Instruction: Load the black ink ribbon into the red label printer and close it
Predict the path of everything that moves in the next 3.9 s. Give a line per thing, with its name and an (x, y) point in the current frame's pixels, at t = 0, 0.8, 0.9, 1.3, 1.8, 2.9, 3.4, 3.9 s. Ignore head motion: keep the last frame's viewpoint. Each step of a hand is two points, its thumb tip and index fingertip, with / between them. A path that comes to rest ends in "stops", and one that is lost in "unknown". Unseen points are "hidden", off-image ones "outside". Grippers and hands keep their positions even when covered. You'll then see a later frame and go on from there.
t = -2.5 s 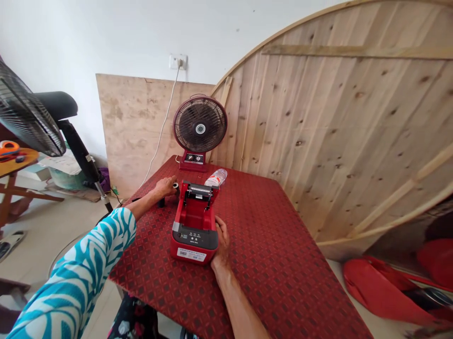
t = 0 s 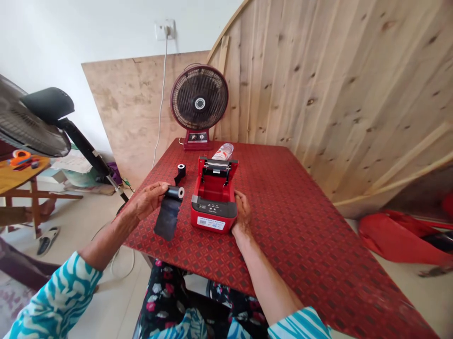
black ink ribbon roll with loose tail: (174, 194) (206, 205) (206, 206) (218, 187) (200, 208) (212, 180) (211, 189) (216, 188)
left hand: (169, 186)/(170, 189) (201, 187)/(197, 203) (204, 188)/(198, 204) (219, 236)/(224, 228) unknown
right hand: (237, 195)/(232, 191) (210, 210)/(206, 193) (204, 212)/(200, 196) (226, 189)/(222, 179) (205, 217)/(208, 204) (261, 201)/(259, 193) (254, 204)/(250, 198) (255, 206)/(250, 199)

